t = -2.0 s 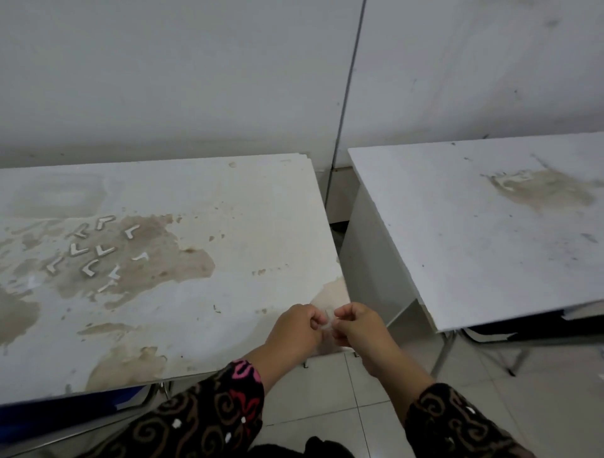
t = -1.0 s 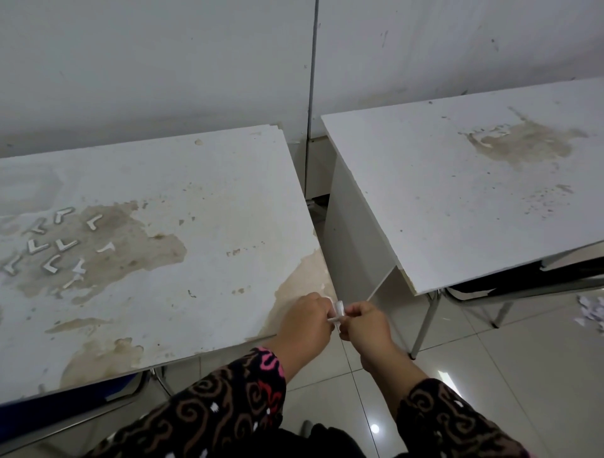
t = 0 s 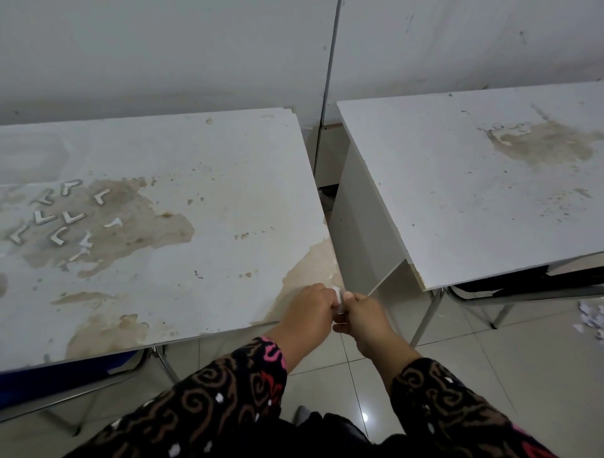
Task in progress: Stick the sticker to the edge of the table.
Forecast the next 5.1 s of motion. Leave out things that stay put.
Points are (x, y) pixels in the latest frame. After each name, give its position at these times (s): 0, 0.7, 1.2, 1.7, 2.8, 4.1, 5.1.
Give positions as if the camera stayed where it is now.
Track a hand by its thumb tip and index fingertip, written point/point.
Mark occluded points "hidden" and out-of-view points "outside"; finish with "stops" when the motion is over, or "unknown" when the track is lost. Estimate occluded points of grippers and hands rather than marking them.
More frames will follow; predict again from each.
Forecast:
left hand: (331, 301)/(335, 303) (326, 304)/(335, 307) (341, 314)/(343, 315) (336, 307)/(339, 304) (322, 300)/(338, 306) (333, 305)/(337, 310) (334, 303)/(337, 306)
right hand: (346, 295)/(334, 299) (345, 291)/(335, 303) (344, 301)/(330, 296) (338, 296)/(334, 304) (328, 299)/(331, 309) (339, 298)/(336, 312) (341, 291)/(335, 309)

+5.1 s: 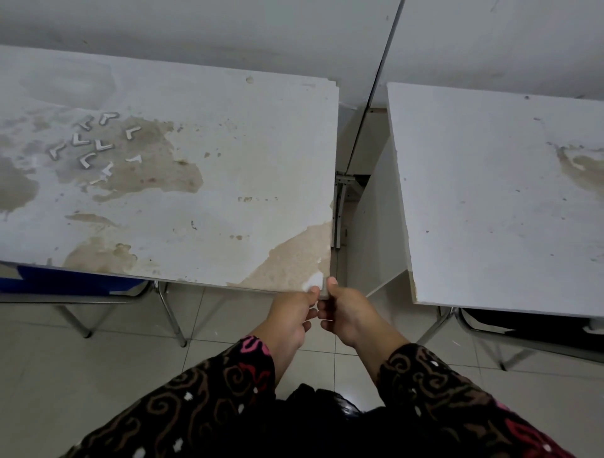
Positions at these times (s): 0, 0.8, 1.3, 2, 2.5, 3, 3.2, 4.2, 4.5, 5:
left hand: (316, 289)/(317, 292) (316, 289)/(320, 294) (312, 287)/(320, 294) (315, 289)/(313, 291) (312, 286)/(315, 294) (292, 276)/(297, 294) (293, 263)/(294, 271) (104, 158)/(109, 159) (75, 157)/(80, 156) (87, 156)/(87, 157)
right hand: (326, 279)/(314, 294) (325, 285)/(313, 295) (309, 291)/(313, 295) (327, 276)/(317, 293) (323, 282)/(318, 291) (335, 267)/(331, 274) (314, 250)/(310, 256) (108, 155)/(111, 160) (91, 152)/(97, 157) (92, 161)/(101, 164)

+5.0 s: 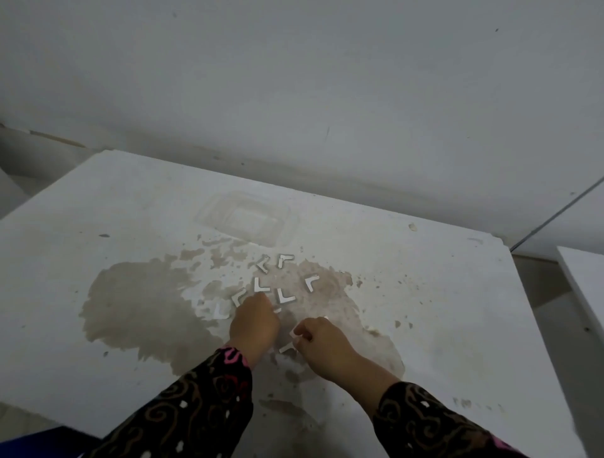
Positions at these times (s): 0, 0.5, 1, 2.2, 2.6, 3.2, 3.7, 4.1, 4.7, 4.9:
clear L-shaped corner guard sticker: (277, 310) (317, 296) (337, 274) (341, 271) (341, 271) (340, 277) (335, 273) (341, 274) (339, 276) (341, 271)
left hand: (271, 310)/(267, 307) (321, 291)/(314, 287) (334, 265)/(351, 269) (342, 273)/(352, 275) (340, 273)/(353, 277) (336, 275)/(353, 281) (326, 266)/(345, 269) (337, 271)/(351, 272) (335, 274)/(349, 274) (337, 272)/(351, 278)
right hand: (296, 332)/(294, 328) (325, 292)/(327, 283) (348, 280)/(349, 274) (341, 269)/(336, 257) (345, 273)/(339, 260) (345, 276)/(340, 276) (357, 281)/(356, 273) (354, 274)/(357, 281) (349, 276)/(351, 281) (344, 270)/(340, 263)

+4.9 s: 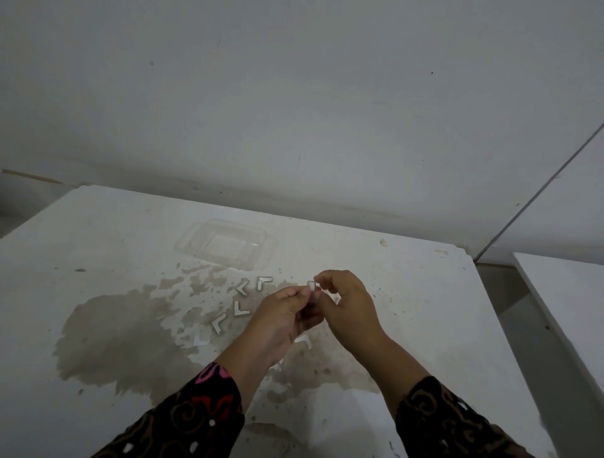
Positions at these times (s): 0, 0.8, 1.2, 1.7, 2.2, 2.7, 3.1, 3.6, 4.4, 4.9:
clear L-shaped corner guard sticker: (312, 288) (315, 303) (318, 308) (312, 305) (282, 295) (310, 298) (377, 313) (576, 369) outside outside
white L-shaped backing paper: hidden hidden hidden (315, 305) (300, 315) (290, 322) (281, 327) (281, 327) hidden hidden
left hand: (309, 289)/(322, 293) (305, 302)/(317, 307) (310, 305)/(321, 309) (307, 304)/(315, 306) (274, 296)/(280, 293) (304, 294)/(308, 295) (372, 307)/(374, 307) (559, 369)/(578, 380) outside outside
right hand: (314, 287)/(311, 280) (328, 296)/(309, 285) (328, 298)/(314, 300) (308, 301)/(310, 304) (323, 304)/(309, 302) (327, 306)/(320, 290) (376, 312)/(372, 295) (584, 383)/(582, 384) outside outside

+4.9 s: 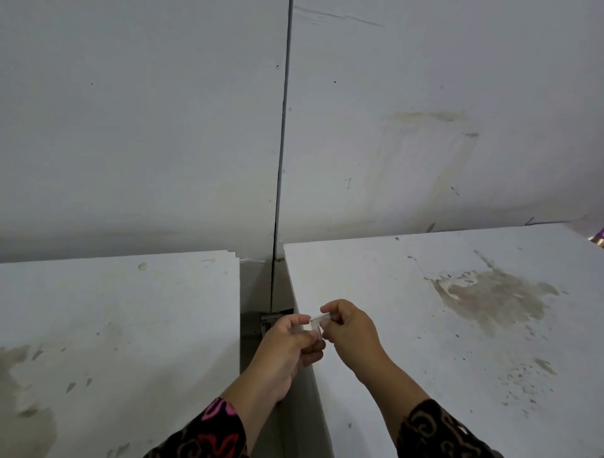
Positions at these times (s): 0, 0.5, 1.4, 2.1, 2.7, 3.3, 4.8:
clear L-shaped corner guard sticker: (318, 323) (325, 292) (285, 244) stops
left hand: (317, 335)/(312, 320) (326, 302)/(319, 291) (284, 247)/(282, 240) (284, 248)/(281, 244) (282, 239)/(286, 253) (283, 247)/(290, 249) (283, 248)/(289, 250)
right hand: (327, 320)/(320, 312) (332, 282)/(324, 280) (293, 242)/(290, 240) (292, 249)/(288, 250) (291, 243)/(285, 244) (290, 246)/(285, 240) (286, 248)/(286, 240)

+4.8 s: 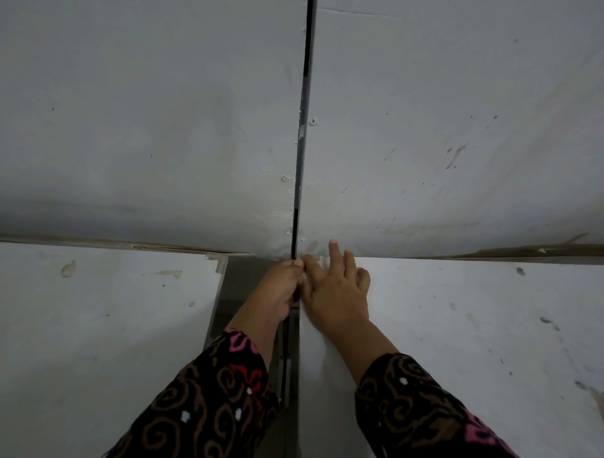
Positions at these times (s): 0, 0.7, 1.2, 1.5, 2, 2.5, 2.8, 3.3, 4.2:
left hand: (301, 263)/(312, 262) (301, 269)/(316, 268) (299, 271)/(300, 253) (299, 269)/(301, 254) (300, 262)/(302, 251) (304, 252)/(310, 261) (301, 256)/(312, 260) (301, 267)/(313, 265) (302, 253)/(308, 263)
right hand: (302, 273)/(307, 249) (305, 274)/(301, 260) (310, 280)/(300, 263) (308, 281)/(300, 266) (304, 282)/(312, 249) stops

